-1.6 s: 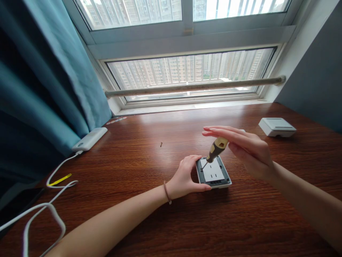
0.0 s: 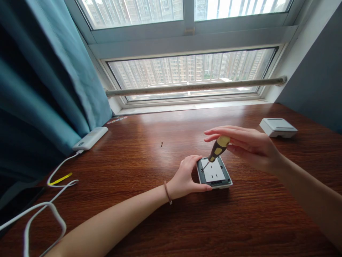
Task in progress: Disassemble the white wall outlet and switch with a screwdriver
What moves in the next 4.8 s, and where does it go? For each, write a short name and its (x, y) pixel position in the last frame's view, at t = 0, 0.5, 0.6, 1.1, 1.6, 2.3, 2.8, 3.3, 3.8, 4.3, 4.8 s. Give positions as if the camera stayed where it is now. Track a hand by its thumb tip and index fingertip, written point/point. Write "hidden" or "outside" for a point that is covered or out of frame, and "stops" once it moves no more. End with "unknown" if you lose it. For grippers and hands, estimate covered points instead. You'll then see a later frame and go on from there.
right hand: (229, 148)/(213, 132) (225, 147)/(216, 133) (223, 149)/(216, 136) (217, 153)/(219, 136) (225, 147)/(213, 128) (216, 150)/(217, 135) (216, 147)/(231, 136) (221, 148)/(215, 122) (217, 148)/(217, 134) (213, 148)/(224, 140) (202, 142)/(222, 139)

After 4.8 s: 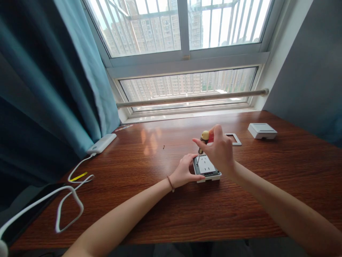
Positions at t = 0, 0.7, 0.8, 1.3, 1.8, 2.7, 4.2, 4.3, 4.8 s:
yellow and gray screwdriver: (202, 146) (235, 147) (238, 151) (236, 155) (237, 149) (239, 135) (234, 139) (234, 139) (216, 137)
small dark screw: (164, 147) (164, 147) (164, 147) hidden hidden (215, 154) (214, 160) (215, 160) (215, 162)
left hand: (205, 180)/(200, 156) (203, 177)/(200, 155) (202, 173)/(198, 154) (167, 146)/(163, 148) (165, 146)/(164, 147) (215, 157)/(214, 158) (214, 161)/(214, 161) (214, 162)/(214, 162) (215, 162)/(216, 164)
right hand: (195, 139)/(208, 136) (231, 130)/(235, 137) (233, 135)/(236, 141) (228, 139)/(230, 145) unknown

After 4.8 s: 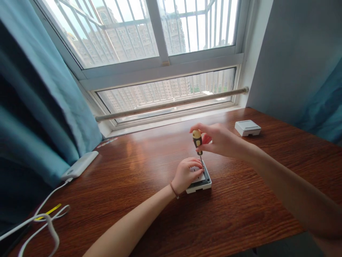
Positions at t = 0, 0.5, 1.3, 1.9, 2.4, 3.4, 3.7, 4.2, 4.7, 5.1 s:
left hand: (204, 170)/(205, 171) (204, 170)/(204, 171) (204, 170)/(204, 170) (203, 158)/(199, 138) (205, 147)/(200, 137) (205, 147)/(201, 138) (201, 147)/(195, 126) (198, 141)/(194, 139) (207, 150)/(202, 136) (209, 153)/(203, 134)
right hand: (198, 150)/(189, 135) (202, 141)/(205, 135) (202, 141)/(199, 137) (198, 144)/(206, 139) (207, 148)/(208, 142) (206, 176)/(200, 161) stops

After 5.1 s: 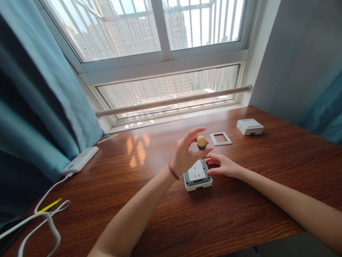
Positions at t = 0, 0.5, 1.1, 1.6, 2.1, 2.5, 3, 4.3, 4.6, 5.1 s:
left hand: (212, 150)/(206, 130) (210, 145)/(212, 133) (207, 139)/(206, 129) (207, 146)/(212, 134) (215, 149)/(214, 138) (208, 148)/(213, 133) (204, 143)/(205, 128) (214, 151)/(214, 133) (208, 148)/(211, 131) (208, 146)/(205, 131)

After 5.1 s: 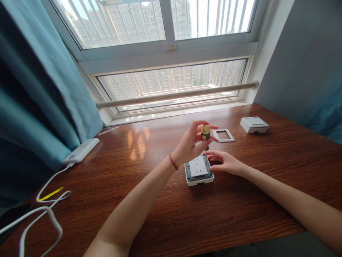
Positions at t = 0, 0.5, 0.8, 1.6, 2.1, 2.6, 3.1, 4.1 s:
left hand: (213, 142)/(211, 126) (217, 149)/(215, 129) (213, 145)/(209, 125) (219, 151)/(218, 134) (215, 146)/(211, 129) (216, 148)/(217, 131) (215, 143)/(216, 128) (218, 150)/(220, 134)
right hand: (210, 171)/(203, 156) (211, 175)/(203, 156) (211, 182)/(201, 154) stops

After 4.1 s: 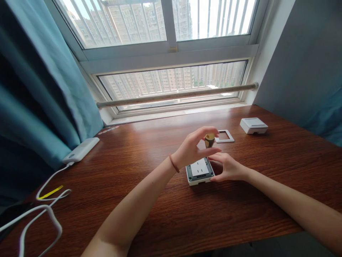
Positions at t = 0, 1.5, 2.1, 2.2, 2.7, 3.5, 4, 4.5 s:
left hand: (218, 149)/(221, 134) (211, 140)/(213, 129) (211, 140)/(216, 125) (213, 142)/(218, 127) (213, 142)/(219, 122) (214, 141)/(213, 128) (216, 146)/(215, 129) (210, 140)/(215, 125)

